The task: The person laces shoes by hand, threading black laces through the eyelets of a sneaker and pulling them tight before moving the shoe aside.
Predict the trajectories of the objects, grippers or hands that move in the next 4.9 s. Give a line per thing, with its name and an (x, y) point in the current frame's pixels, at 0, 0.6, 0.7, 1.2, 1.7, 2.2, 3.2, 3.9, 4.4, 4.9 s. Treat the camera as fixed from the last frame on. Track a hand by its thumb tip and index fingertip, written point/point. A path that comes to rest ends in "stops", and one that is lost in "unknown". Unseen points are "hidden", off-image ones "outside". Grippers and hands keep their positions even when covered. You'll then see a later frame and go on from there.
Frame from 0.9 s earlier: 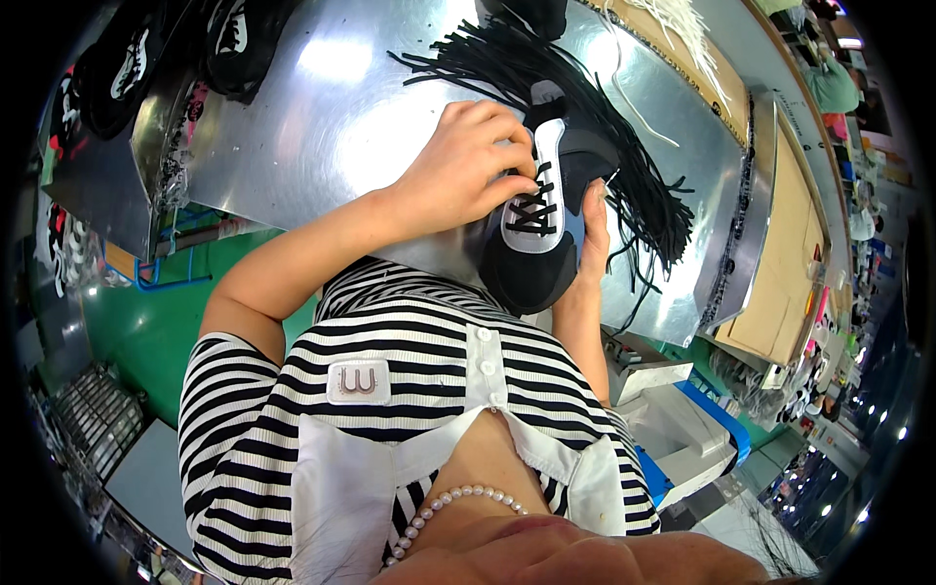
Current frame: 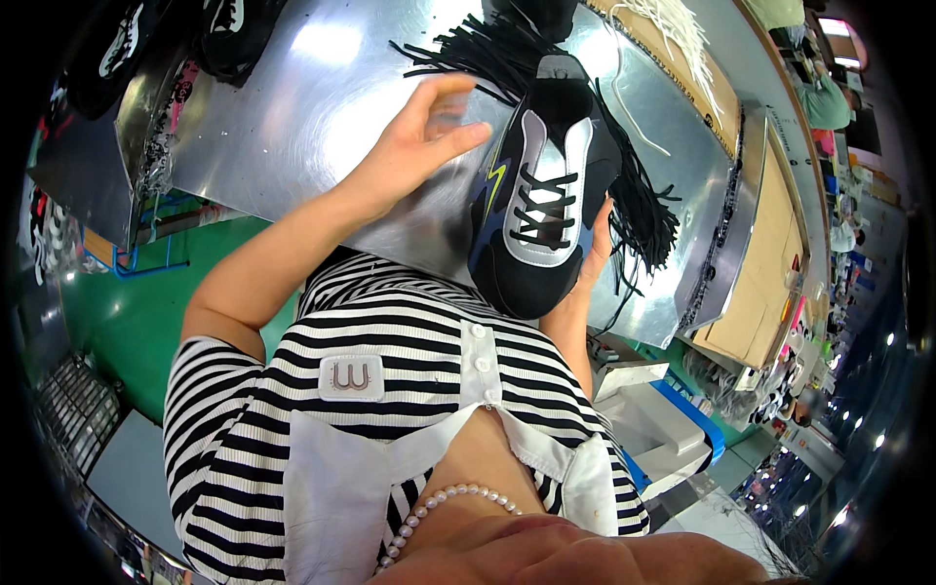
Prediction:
black and blue sneaker with yellow accents: (544, 193) (518, 177) (508, 177) (466, 160) (473, 171) (471, 179) (467, 186) (506, 179) (500, 182) (506, 187)
small metal lacing awl: hidden (609, 207) (596, 204) (547, 164) (517, 199) (495, 194) (511, 187) (587, 177) stops
left hand: (485, 140)/(492, 109) (456, 130)/(485, 124) (441, 123)/(478, 128) (398, 111)/(462, 142) (436, 152)/(444, 143) (495, 134)/(503, 115) (490, 148)/(517, 137) (492, 148)/(458, 131) (476, 170)/(465, 160) (503, 152)/(495, 150)
right hand: (600, 198)/(571, 163) (582, 195)/(598, 202) (570, 192)/(578, 202) (526, 160)/(538, 135) (498, 187)/(501, 175) (489, 189)/(482, 172) (496, 189)/(497, 178) (563, 172)/(570, 164) (558, 175)/(565, 164) (569, 174)/(567, 160)

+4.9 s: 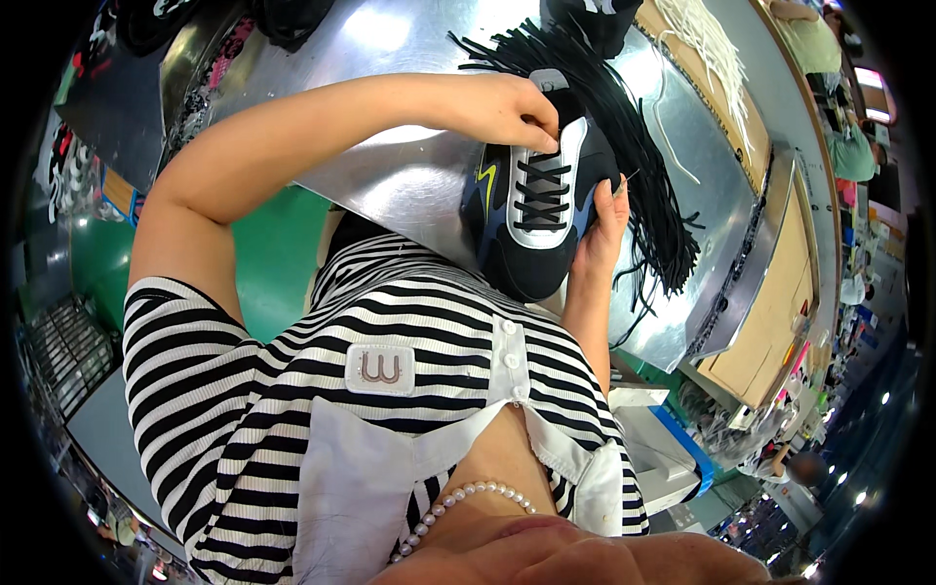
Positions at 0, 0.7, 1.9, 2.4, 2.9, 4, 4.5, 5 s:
black and blue sneaker with yellow accents: (543, 187) (561, 171) (551, 183) (545, 191) (549, 176) (355, 68) outside hidden
small metal lacing awl: (623, 183) hidden (602, 193) (598, 192) hidden (629, 271) hidden hidden
single black shoelace: hidden hidden hidden hidden hidden hidden (638, 302) (809, 342)
black sneaker with white eyelet panel: (589, 20) (589, 20) (589, 20) (589, 20) (589, 20) (589, 20) (589, 20) outside
left hand: (546, 151)/(537, 150) (501, 133)/(520, 149) (544, 168)/(547, 137) (531, 177)/(553, 136) (512, 127)/(534, 128) (344, 64)/(352, 37) outside (603, 15)/outside
right hand: (604, 183)/(603, 170) (623, 173)/(602, 149) (587, 182)/(585, 155) (584, 186)/(577, 159) (611, 179)/(602, 165) (622, 275)/(630, 269) (622, 332)/(627, 335) (811, 447)/(845, 421)

